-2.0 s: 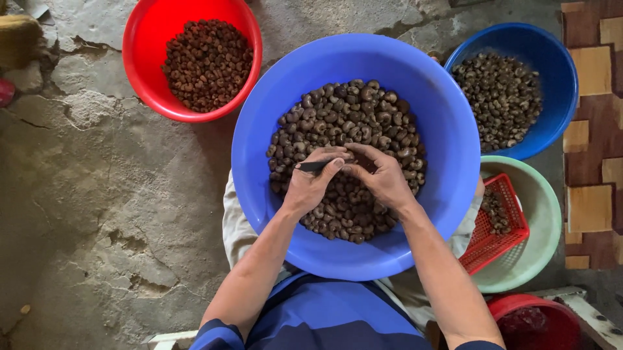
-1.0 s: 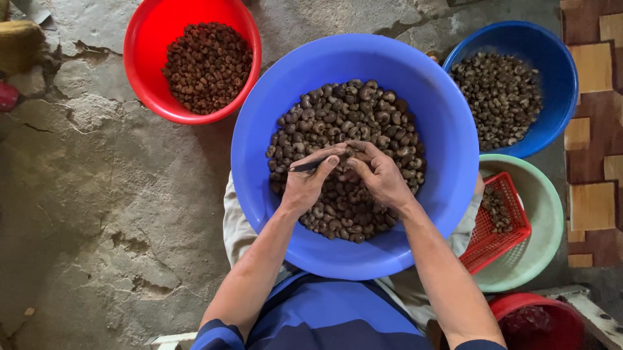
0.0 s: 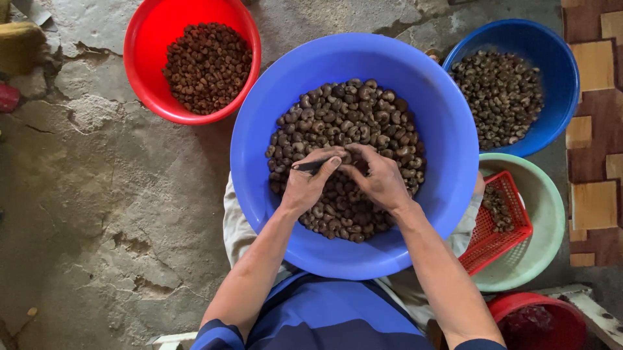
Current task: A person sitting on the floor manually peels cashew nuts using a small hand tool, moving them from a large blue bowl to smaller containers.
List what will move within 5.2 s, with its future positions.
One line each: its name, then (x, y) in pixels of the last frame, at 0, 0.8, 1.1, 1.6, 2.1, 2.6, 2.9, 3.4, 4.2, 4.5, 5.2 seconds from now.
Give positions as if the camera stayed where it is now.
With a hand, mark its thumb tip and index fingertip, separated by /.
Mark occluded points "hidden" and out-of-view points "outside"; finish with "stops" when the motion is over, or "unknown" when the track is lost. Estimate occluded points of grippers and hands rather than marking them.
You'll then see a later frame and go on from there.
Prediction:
right hand: (346, 165)/(349, 146) (351, 158)/(343, 147) (348, 159)/(342, 145) (352, 157)/(345, 143) (346, 161)/(347, 149) (350, 160)/(357, 145) (485, 158)/(500, 151) (513, 211)/(522, 208) (351, 189)/(345, 176) (355, 164)/(353, 149) (352, 162)/(361, 135)

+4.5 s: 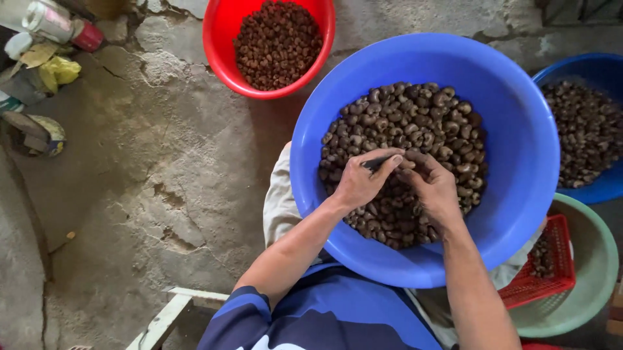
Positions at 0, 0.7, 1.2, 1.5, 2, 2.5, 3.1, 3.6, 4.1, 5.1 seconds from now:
small black peeling knife: (378, 162) (373, 163) (372, 159) (371, 159) (375, 163) (369, 159) stops
brown cashew nut: (408, 164) (408, 162) (407, 163) (407, 162) (405, 162) (404, 161) (406, 160) (404, 160) (406, 161) (609, 220)
right hand: (406, 171)/(406, 156) (406, 167)/(422, 144) (405, 169)/(432, 140) (406, 167)/(421, 146) (406, 167)/(414, 153) (398, 170)/(408, 158) (408, 167)/(414, 150) (404, 168)/(411, 152) (399, 169)/(411, 150) (597, 218)/outside

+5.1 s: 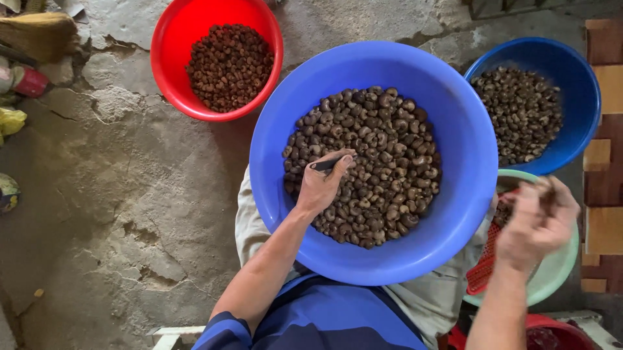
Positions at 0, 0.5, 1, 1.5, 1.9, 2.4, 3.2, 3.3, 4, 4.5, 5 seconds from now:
right hand: (531, 188)/(551, 179) (502, 231)/(524, 230) (354, 203)/(361, 190) (356, 199)/(351, 187) (354, 195)/(351, 189) (348, 194)/(344, 185) (367, 161)/(365, 154) (367, 160)/(365, 155) (365, 164)/(361, 157) (357, 167)/(363, 159) (359, 171)/(373, 147)

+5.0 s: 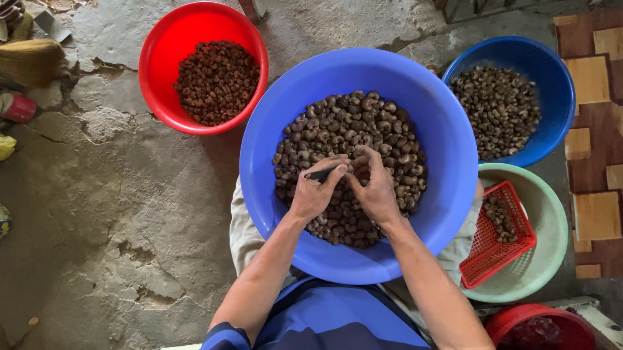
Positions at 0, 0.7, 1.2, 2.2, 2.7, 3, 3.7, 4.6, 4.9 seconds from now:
right hand: (347, 172)/(358, 148) (349, 173)/(358, 147) (349, 169)/(353, 151) (350, 166)/(351, 152) (349, 169)/(352, 150) (349, 170)/(352, 154) (349, 168)/(348, 154) (355, 164)/(352, 162) (354, 165)/(353, 163)

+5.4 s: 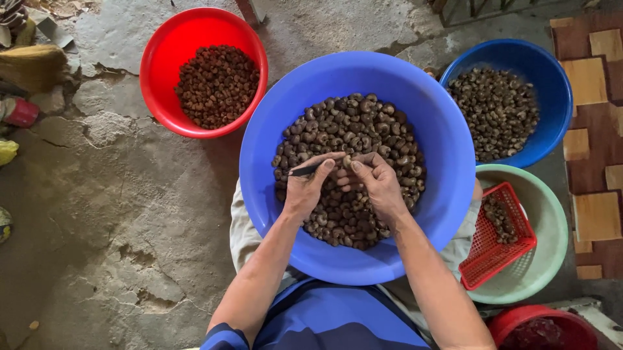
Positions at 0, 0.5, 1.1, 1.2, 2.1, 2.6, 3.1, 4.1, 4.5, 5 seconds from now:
small black peeling knife: (309, 170) (306, 172) (308, 167) (306, 169) (293, 178) (324, 152) (320, 153) (317, 150) (317, 150) (302, 146)
brown cashew nut: (348, 162) (410, 147) hidden hidden hidden hidden hidden hidden hidden hidden
left hand: (331, 163)/(340, 157) (330, 160)/(336, 157) (328, 159)/(331, 155) (327, 160)/(331, 155) (309, 168)/(315, 162) (340, 146)/(346, 140) (337, 146)/(345, 140) (337, 145)/(344, 141) (340, 145)/(346, 139) (333, 145)/(329, 135)
right hand: (355, 163)/(353, 164) (416, 151)/(420, 153) (500, 235)/(499, 237) (513, 231)/(512, 233) (329, 175)/(332, 169) (364, 149)/(364, 143) (350, 154)/(348, 143) (347, 156)/(352, 146) (350, 154)/(351, 144) (350, 144)/(344, 132)

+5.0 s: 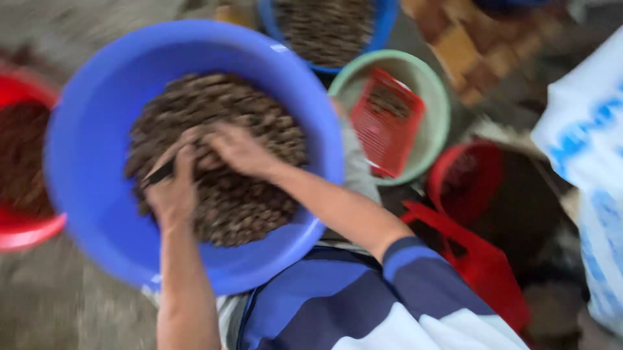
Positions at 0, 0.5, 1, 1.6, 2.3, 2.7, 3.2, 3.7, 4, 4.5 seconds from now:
small black peeling knife: (165, 170) (157, 174) (148, 174) (146, 174) (141, 173) (153, 177) (147, 178) (148, 177) (154, 176) (155, 174)
left hand: (196, 149)/(188, 141) (177, 154)/(176, 143) (169, 151)/(169, 148) (168, 148)/(161, 144) (160, 151)/(159, 143) (176, 155)/(175, 147) (168, 158)/(168, 148) (171, 156)/(169, 147) (178, 156)/(171, 147) (180, 155)/(175, 149)
right hand: (213, 137)/(202, 128) (199, 144)/(187, 142) (296, 98)/(295, 77) (350, 89)/(352, 68) (214, 183)/(207, 175) (198, 152)/(191, 140) (193, 161)/(183, 137) (193, 166)/(189, 139) stops

